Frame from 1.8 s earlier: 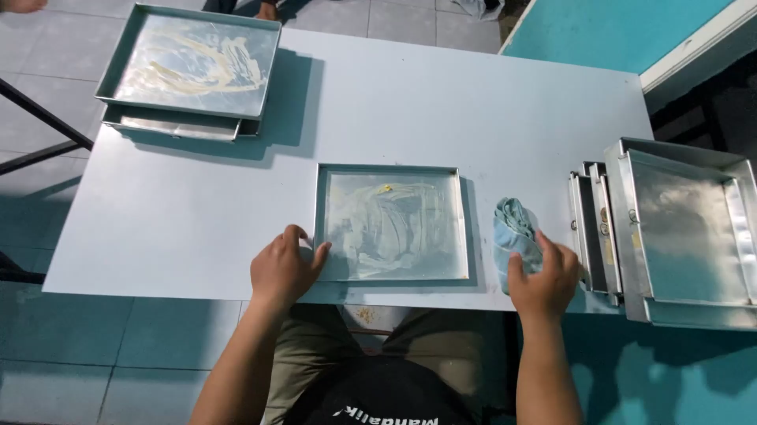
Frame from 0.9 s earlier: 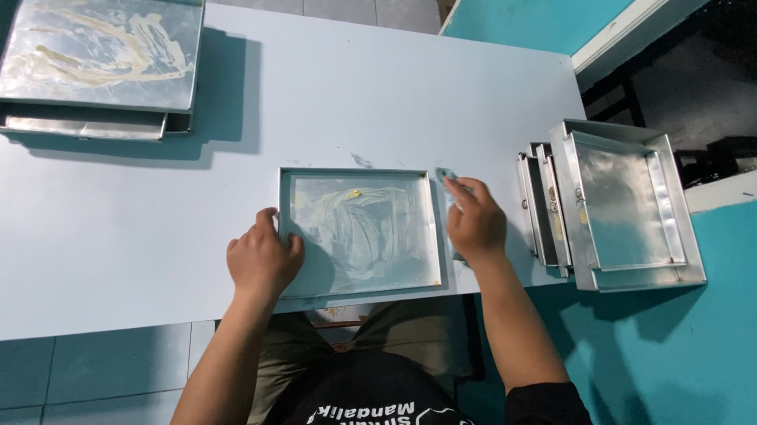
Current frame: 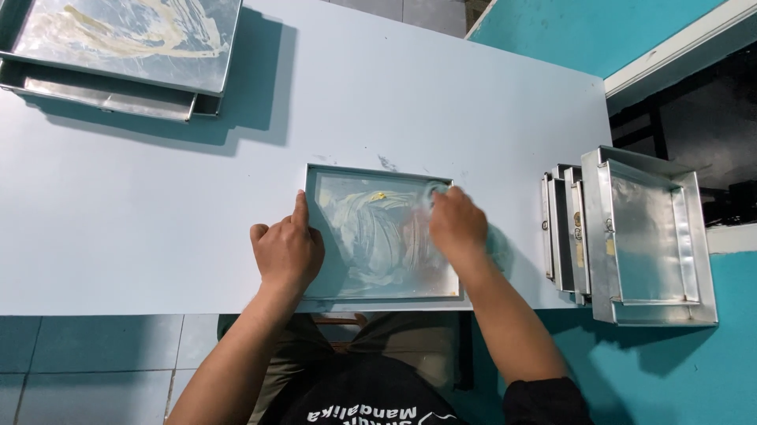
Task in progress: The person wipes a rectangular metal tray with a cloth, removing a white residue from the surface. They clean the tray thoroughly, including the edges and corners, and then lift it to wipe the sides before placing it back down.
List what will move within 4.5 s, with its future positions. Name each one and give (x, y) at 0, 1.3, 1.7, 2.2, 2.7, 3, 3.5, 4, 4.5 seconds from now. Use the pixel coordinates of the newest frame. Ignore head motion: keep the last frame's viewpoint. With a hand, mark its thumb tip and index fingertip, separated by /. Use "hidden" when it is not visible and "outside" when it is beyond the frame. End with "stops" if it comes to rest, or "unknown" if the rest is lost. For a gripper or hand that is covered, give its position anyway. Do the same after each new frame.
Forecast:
light blue cloth: (464, 224) (464, 226) (458, 237) (450, 231) (447, 229) (434, 215) (433, 214) (412, 227) (419, 225)
right hand: (439, 208)/(439, 205) (446, 201)/(443, 200) (414, 219)/(409, 208) (396, 211)/(392, 211) (397, 213)/(389, 210) (425, 197)/(421, 192) (420, 201)/(412, 195) (380, 222)/(370, 214) (374, 219)/(365, 213)

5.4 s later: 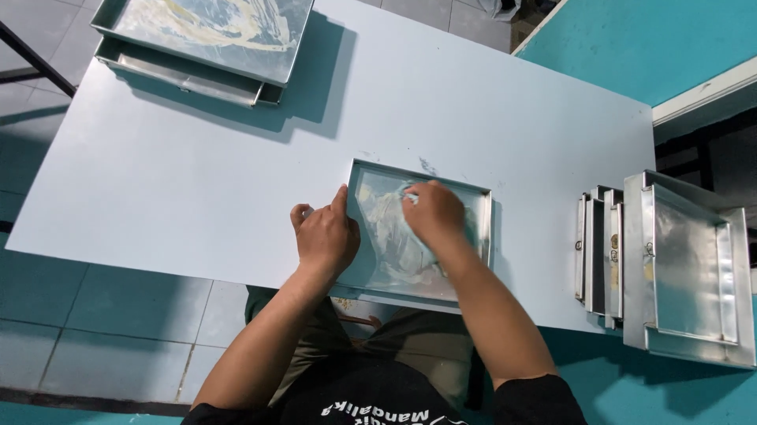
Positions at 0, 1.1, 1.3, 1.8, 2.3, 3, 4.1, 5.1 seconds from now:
light blue cloth: (444, 221) (458, 229) (442, 211) (452, 208) (455, 222) (433, 205) (427, 214) (419, 205)
right hand: (405, 201)/(406, 197) (449, 195)/(449, 191) (422, 186)/(419, 181) (429, 200)/(416, 195) (411, 203)/(401, 195) (382, 187)/(383, 179) (360, 217)/(363, 212) (362, 188)/(362, 182)

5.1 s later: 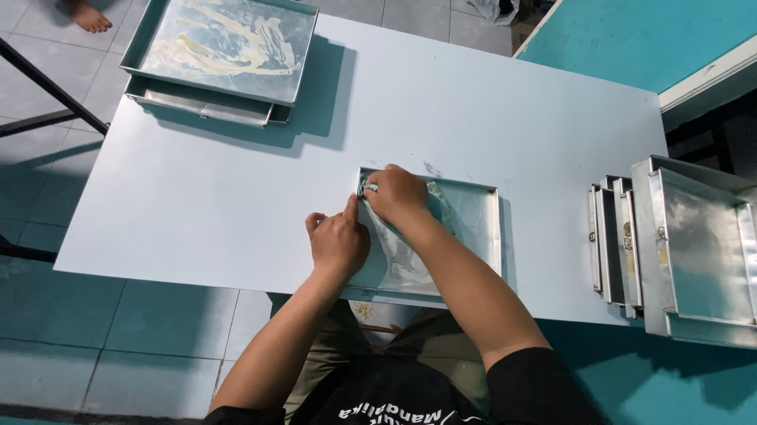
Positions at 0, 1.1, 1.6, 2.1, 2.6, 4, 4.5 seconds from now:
light blue cloth: (426, 204) (428, 199) (551, 217) (488, 223) (465, 201) (541, 214) (471, 211)
right hand: (369, 193)/(370, 187) (369, 205)/(370, 200) (498, 218)/(497, 222) (472, 217)/(470, 213) (423, 212)/(423, 206) (496, 207)/(493, 213) (440, 203)/(441, 197)

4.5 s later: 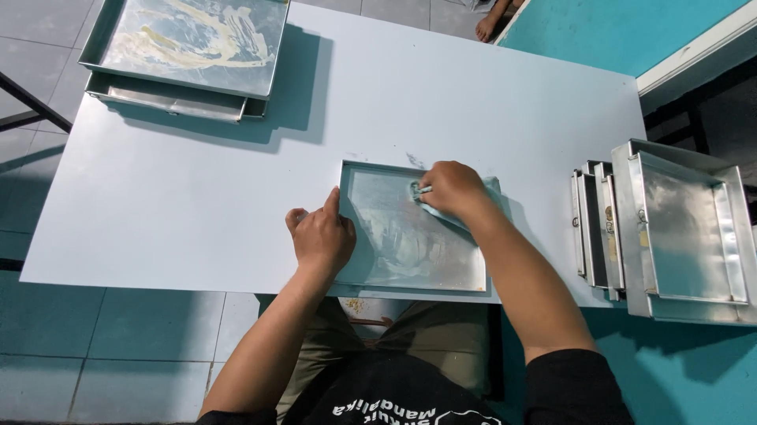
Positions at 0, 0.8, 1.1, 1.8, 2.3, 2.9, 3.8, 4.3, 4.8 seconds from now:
light blue cloth: (455, 203) (425, 204) (477, 213) (435, 215) (406, 198) (416, 205) (489, 214) (498, 229) (496, 241)
right hand: (424, 196)/(425, 190) (365, 194)/(358, 177) (433, 193)/(429, 185) (401, 195)/(399, 186) (358, 181)/(347, 173) (359, 207)/(346, 199) (442, 184)/(444, 195) (465, 204)/(465, 210) (464, 220)/(471, 209)

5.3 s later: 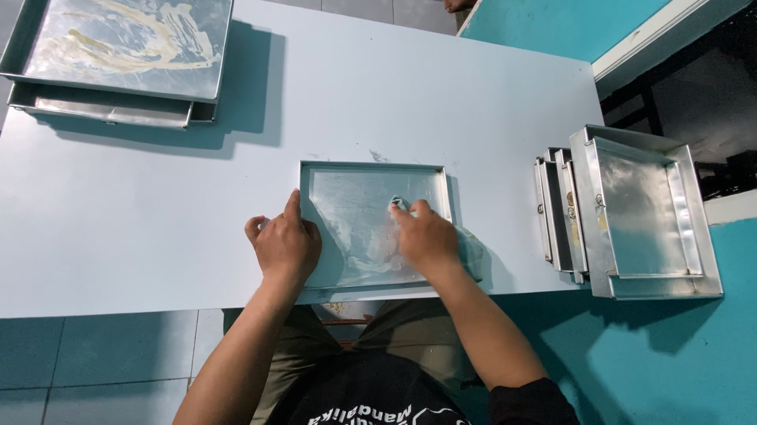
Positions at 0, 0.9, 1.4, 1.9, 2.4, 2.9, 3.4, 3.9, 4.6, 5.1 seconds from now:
light blue cloth: (450, 240) (449, 240) (434, 233) (436, 224) (400, 215) (422, 226) (380, 215) (404, 226) (413, 228) (403, 221)
right hand: (408, 228)/(395, 210) (417, 223)/(404, 217) (384, 218)/(376, 223) (422, 219)/(416, 192) (345, 217)/(334, 213) (404, 214)/(398, 208) (334, 224)/(327, 216) (381, 215)/(374, 208) (391, 215)/(383, 209) (382, 210)/(372, 207)

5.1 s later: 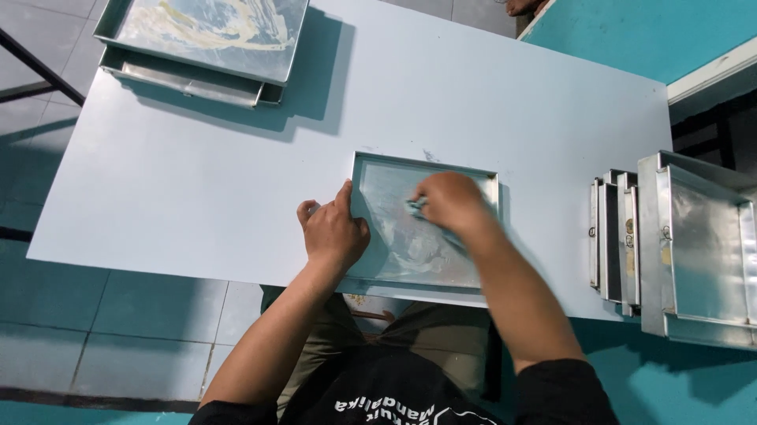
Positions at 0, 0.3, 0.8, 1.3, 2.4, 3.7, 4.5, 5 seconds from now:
light blue cloth: (447, 223) (429, 212) (545, 236) (488, 228) (450, 231) (539, 237) (444, 237) (463, 235)
right hand: (427, 209)/(417, 204) (366, 198)/(356, 200) (489, 213)/(485, 224) (442, 210)/(438, 221) (405, 226)/(395, 219) (488, 240)/(483, 241) (416, 237)/(408, 235) (440, 230)/(429, 228)

